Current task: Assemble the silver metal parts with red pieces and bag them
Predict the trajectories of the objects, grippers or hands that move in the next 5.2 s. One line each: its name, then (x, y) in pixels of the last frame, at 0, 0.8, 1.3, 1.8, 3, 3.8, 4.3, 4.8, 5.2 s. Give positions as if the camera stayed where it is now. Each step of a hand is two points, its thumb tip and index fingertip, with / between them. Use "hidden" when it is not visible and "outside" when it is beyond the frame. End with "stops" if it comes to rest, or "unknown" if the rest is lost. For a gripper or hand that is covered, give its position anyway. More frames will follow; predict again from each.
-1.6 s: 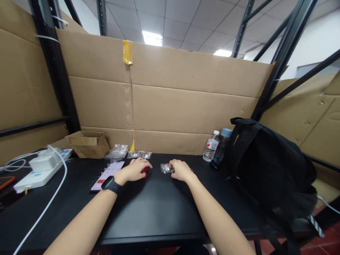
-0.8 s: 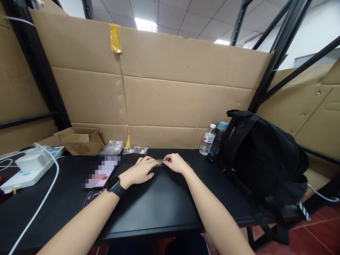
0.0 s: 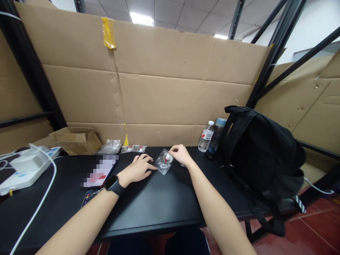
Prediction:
clear plastic bag: (164, 161) (167, 151) (157, 156) (159, 156) (111, 141) stops
silver metal disc: hidden hidden hidden hidden hidden (169, 159) (162, 165) (159, 162) (159, 165)
small red loop piece: hidden hidden hidden hidden hidden hidden (165, 164) (160, 166) (158, 166)
left hand: (149, 171)/(158, 170) (154, 163)/(160, 153) (152, 157)/(156, 157) (155, 159)/(157, 160) (106, 145)/(110, 143) (102, 153)/(108, 147) (153, 160)/(155, 160) (156, 162)/(157, 163) (155, 163)/(155, 164)
right hand: (170, 152)/(168, 154) (175, 143)/(172, 145) (162, 152)/(163, 149) (164, 150)/(165, 147) (163, 155)/(163, 153) (172, 166)/(168, 162) (166, 160)/(162, 163) (160, 162)/(157, 161) (162, 167)/(160, 166)

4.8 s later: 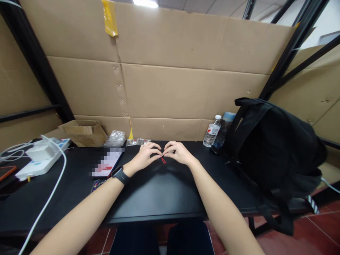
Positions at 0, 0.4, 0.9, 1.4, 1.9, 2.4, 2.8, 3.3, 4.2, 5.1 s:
silver metal disc: (163, 156) (163, 159) (188, 155) (189, 156) hidden hidden hidden (188, 156) (188, 156) hidden
silver metal disc: hidden hidden (170, 150) (170, 150) (170, 150) (169, 152) (165, 146) (159, 147) (159, 151) (170, 150)
small red loop piece: (164, 160) (162, 160) (145, 156) hidden hidden hidden hidden hidden hidden hidden
small red loop piece: hidden hidden (169, 147) (169, 147) (169, 147) (168, 149) (162, 144) (159, 146) (160, 151) (149, 150)
left hand: (161, 156)/(161, 157) (160, 157)/(159, 158) (143, 155)/(142, 155) (140, 158)/(139, 158) (145, 152)/(143, 154) (148, 155)/(146, 157) (154, 150)/(157, 148) (157, 148)/(157, 148) (155, 147)/(156, 148) (147, 147)/(147, 148)
right hand: (164, 156)/(161, 155) (166, 161)/(164, 160) (188, 152)/(188, 152) (189, 153)/(188, 152) (177, 152)/(173, 150) (174, 154)/(166, 153) (167, 148)/(162, 142) (159, 156)/(159, 144) (159, 159)/(157, 147) (169, 156)/(166, 147)

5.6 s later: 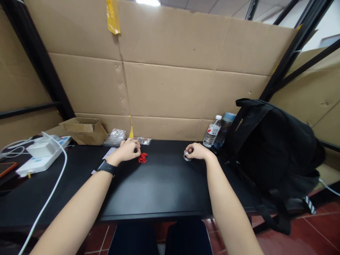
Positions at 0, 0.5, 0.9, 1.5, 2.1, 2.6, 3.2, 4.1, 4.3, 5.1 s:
clear plastic bag: (145, 141) (145, 141) (145, 141) (146, 141) (154, 143) (169, 159) (168, 159) (167, 159) (169, 158) (171, 158)
left hand: (140, 152)/(139, 153) (140, 152)/(136, 155) (137, 151)/(137, 149) (138, 150)/(146, 144) (154, 147)/(154, 148) (162, 164)/(164, 165) (163, 160)/(162, 161) (162, 157)/(161, 154) (163, 161)/(162, 153) (163, 169)/(166, 168)
right hand: (188, 157)/(186, 153) (188, 160)/(187, 155) (188, 161)/(187, 155) (188, 161)/(185, 153) (184, 156)/(183, 150) (174, 163)/(165, 154) (168, 167)/(167, 158) (169, 154)/(169, 156) (171, 152)/(170, 154) (176, 149)/(175, 152)

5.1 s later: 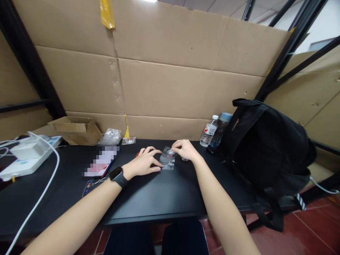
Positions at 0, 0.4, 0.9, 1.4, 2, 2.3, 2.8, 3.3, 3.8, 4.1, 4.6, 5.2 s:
clear plastic bag: (168, 158) (169, 155) (173, 148) (169, 142) (158, 147) (161, 145) (115, 133) stops
silver metal disc: hidden (166, 159) (171, 153) (170, 153) (170, 153) (170, 153) (170, 153) (170, 153) (170, 151) (170, 151) (161, 145) (159, 147)
left hand: (160, 169)/(163, 168) (158, 169)/(164, 165) (158, 170)/(164, 165) (158, 149)/(156, 142) (154, 144)/(151, 137) (159, 157)/(160, 149) (117, 128)/(120, 127) (112, 138)/(114, 138) (116, 135)/(114, 140) (118, 132)/(119, 131) (156, 148)/(157, 145) (157, 149)/(157, 148)
right hand: (173, 149)/(172, 152) (173, 146)/(172, 148) (175, 141)/(174, 143) (175, 136)/(174, 140) (163, 148)/(164, 140) (163, 148)/(166, 139) (167, 145)/(169, 137) (169, 146)/(169, 139) (166, 155)/(168, 149) (168, 156)/(167, 150) (161, 149)/(164, 141) (159, 152)/(162, 142)

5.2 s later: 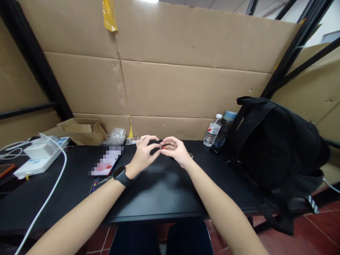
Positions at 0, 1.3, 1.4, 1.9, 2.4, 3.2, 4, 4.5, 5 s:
clear plastic bag: (131, 141) (131, 141) (131, 141) (131, 141) (131, 141) (131, 141) (131, 141) (134, 141) (146, 142)
silver metal disc: (161, 147) (188, 155) (187, 156) hidden hidden hidden hidden hidden hidden
silver metal disc: (174, 156) (174, 156) (174, 156) (172, 155) (163, 158) (188, 153) (188, 155) stops
small red loop piece: (161, 148) (146, 155) (146, 155) hidden hidden hidden hidden hidden hidden
small red loop piece: hidden (174, 157) (174, 157) (173, 157) (165, 163) (146, 154) hidden hidden hidden
left hand: (160, 149)/(161, 148) (143, 153)/(144, 153) (143, 152)/(144, 153) (149, 152)/(150, 153) (162, 162)/(163, 160) (144, 152)/(143, 152) (135, 151)/(135, 146) (143, 144)/(138, 140) (149, 144)/(146, 147)
right hand: (162, 152)/(165, 142) (187, 158)/(184, 152) (185, 159)/(181, 152) (174, 155)/(172, 155) (164, 160)/(162, 158) (186, 149)/(186, 148) (186, 155)/(187, 152) stops

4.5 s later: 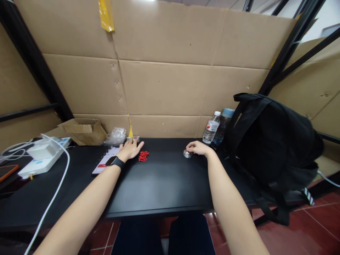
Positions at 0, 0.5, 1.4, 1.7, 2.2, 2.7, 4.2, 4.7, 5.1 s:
clear plastic bag: (134, 140) (145, 140) (164, 154) (164, 154) (164, 152) (168, 150) (165, 142) (165, 141) (131, 123)
silver metal disc: hidden hidden (165, 156) (165, 156) (165, 151) (164, 146) (166, 158) stops
left hand: (143, 142)/(138, 139) (149, 143)/(146, 146) (159, 160)/(162, 157) (162, 161)/(164, 160) (158, 155)/(160, 154) (158, 147)/(158, 148) (160, 150)/(163, 150) (159, 149)/(161, 150) (127, 131)/(130, 130)
right hand: (186, 151)/(186, 150) (186, 151)/(186, 150) (174, 159)/(165, 155) (171, 159)/(166, 154) (167, 151)/(162, 151) (166, 144)/(166, 143) (170, 142)/(172, 133) (169, 147)/(170, 135) (172, 143)/(172, 135)

